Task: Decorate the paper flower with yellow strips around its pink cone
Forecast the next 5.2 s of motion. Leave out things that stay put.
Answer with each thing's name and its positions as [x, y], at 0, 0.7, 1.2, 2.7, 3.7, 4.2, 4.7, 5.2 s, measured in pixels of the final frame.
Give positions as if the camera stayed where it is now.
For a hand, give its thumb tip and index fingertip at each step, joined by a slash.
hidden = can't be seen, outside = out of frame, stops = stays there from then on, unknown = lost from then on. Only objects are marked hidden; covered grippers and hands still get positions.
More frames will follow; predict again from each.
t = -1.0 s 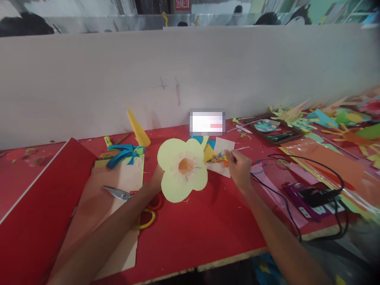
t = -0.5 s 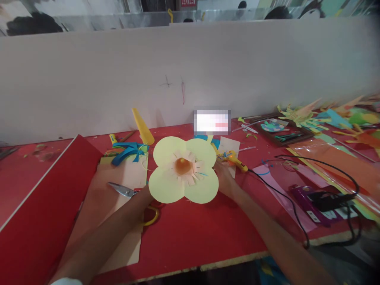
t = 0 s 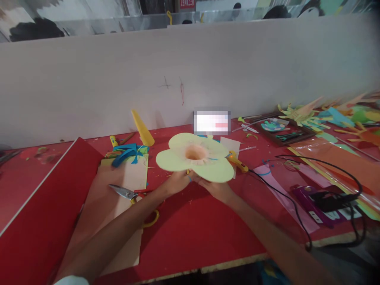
yellow paper flower with pink cone: [195, 158] [202, 146] [198, 149] [184, 145] [171, 161] [172, 168] stops
left hand: [200, 169]/[201, 164] [186, 151]/[188, 155] [180, 149]/[181, 156] [194, 173]/[212, 175] [174, 146]/[171, 140] [179, 152]/[170, 152] [176, 150]/[170, 150] [181, 155]/[177, 150]

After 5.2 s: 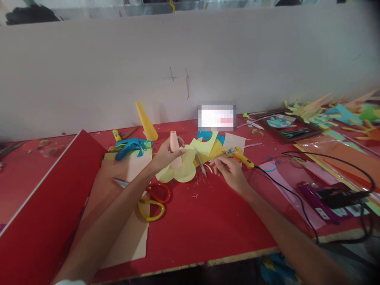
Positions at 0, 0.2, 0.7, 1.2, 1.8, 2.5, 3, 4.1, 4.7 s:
left hand: [187, 149]/[183, 145] [182, 140]/[180, 137] [178, 133]/[180, 136] [171, 128]/[173, 135] [170, 129]/[171, 134] [176, 136]/[172, 138] [179, 136]/[174, 139] [181, 158]/[173, 150] [185, 161]/[178, 149]
right hand: [215, 160]/[211, 166] [215, 161]/[211, 168] [213, 164]/[211, 172] [213, 164]/[210, 171] [213, 164]/[210, 171] [209, 168]/[205, 175] [201, 180]/[198, 187] [199, 169]/[196, 173] [202, 165]/[201, 168]

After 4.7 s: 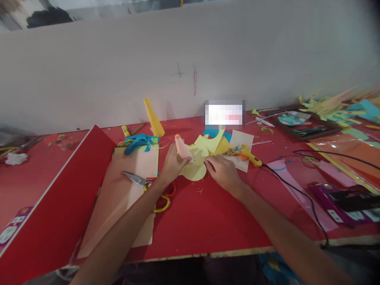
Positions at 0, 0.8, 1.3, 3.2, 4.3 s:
yellow paper flower with pink cone: [189, 159] [187, 158] [187, 158] [184, 153] [184, 153]
pale yellow paper sheet: [210, 143] [210, 143] [210, 143] [208, 117] [195, 151]
left hand: [190, 156]/[184, 145] [188, 156]/[183, 147] [188, 158]/[183, 142] [153, 144]/[156, 147] [182, 164]/[183, 168]
right hand: [208, 162]/[206, 164] [210, 161]/[208, 164] [207, 162]/[205, 165] [209, 118]/[211, 117] [211, 153]/[213, 156]

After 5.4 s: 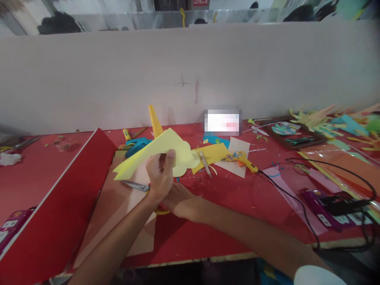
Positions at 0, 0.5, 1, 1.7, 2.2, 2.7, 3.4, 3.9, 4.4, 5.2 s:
red and yellow scissors: hidden [180, 184] [195, 174] [213, 160] [216, 161] [216, 161] [216, 161] [217, 162] [215, 163] [219, 162]
pale yellow paper sheet: [158, 151] [158, 122] [177, 114] [178, 114] [189, 122] [190, 119] [188, 119] [192, 123] [189, 127] [192, 135]
left hand: [172, 151]/[169, 166] [177, 131]/[167, 148] [189, 117]/[180, 134] [188, 123]/[180, 133] [205, 130]/[194, 145] [208, 132]/[197, 147] [206, 134]/[197, 148] [208, 131]/[194, 147] [204, 128]/[187, 149] [211, 137]/[193, 154]

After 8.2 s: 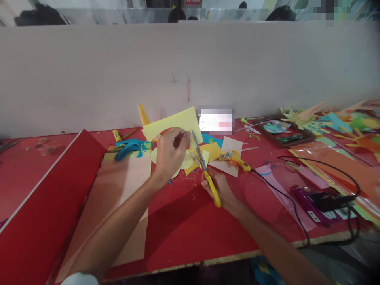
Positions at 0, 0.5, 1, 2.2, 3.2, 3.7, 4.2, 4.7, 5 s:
yellow paper flower with pink cone: [183, 161] [183, 161] [183, 161] [183, 161] [183, 161] [183, 161] [183, 161] [173, 155] [181, 155]
red and yellow scissors: [203, 165] [204, 166] [207, 164] hidden [211, 165] [188, 186] [178, 194] stops
pale yellow paper sheet: [175, 122] [178, 123] [183, 131] [184, 136] [179, 137] [105, 155] [112, 161] [119, 167] [119, 167]
left hand: [189, 133]/[187, 144] [191, 136]/[189, 147] [196, 141]/[194, 152] [196, 140]/[195, 152] [195, 140]/[192, 152] [129, 158]/[119, 173] [137, 162]/[134, 160] [173, 143]/[168, 138] [179, 144]/[177, 137]

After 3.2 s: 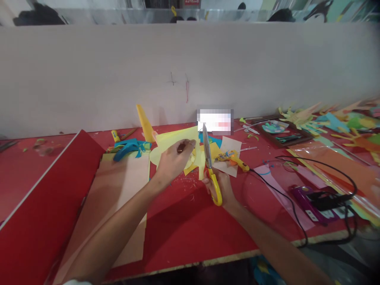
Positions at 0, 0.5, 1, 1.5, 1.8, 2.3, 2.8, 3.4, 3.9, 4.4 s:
yellow paper flower with pink cone: [158, 152] [158, 152] [158, 152] [172, 156] [179, 155] stops
red and yellow scissors: [210, 165] [187, 186] [177, 194] stops
pale yellow paper sheet: [178, 137] [103, 156] [110, 162] [118, 168] stops
yellow paper strip: [202, 162] [202, 162] [202, 162] [202, 162] [204, 167] [211, 158] [209, 159] [221, 156] [232, 153] [211, 176]
yellow paper strip: hidden hidden hidden hidden hidden hidden [195, 159] [150, 170] stops
yellow paper strip: hidden hidden hidden hidden hidden hidden hidden [206, 159] [207, 156] [197, 156]
left hand: [193, 141]/[191, 153] [127, 159]/[117, 174] [135, 162]/[132, 160] [172, 144]/[167, 138] [178, 144]/[175, 137] [166, 149]/[165, 149] [193, 159]/[193, 160] [183, 165]/[178, 167] [204, 164]/[198, 165] [190, 161]/[188, 167]
right hand: [200, 176]/[206, 182] [185, 196]/[196, 192] [188, 200]/[188, 192] [206, 160]/[205, 153] [204, 160]/[203, 153] [213, 154]/[214, 152] [216, 154]/[217, 152] [225, 149]/[224, 148] [236, 147]/[234, 147] [205, 161]/[204, 163]

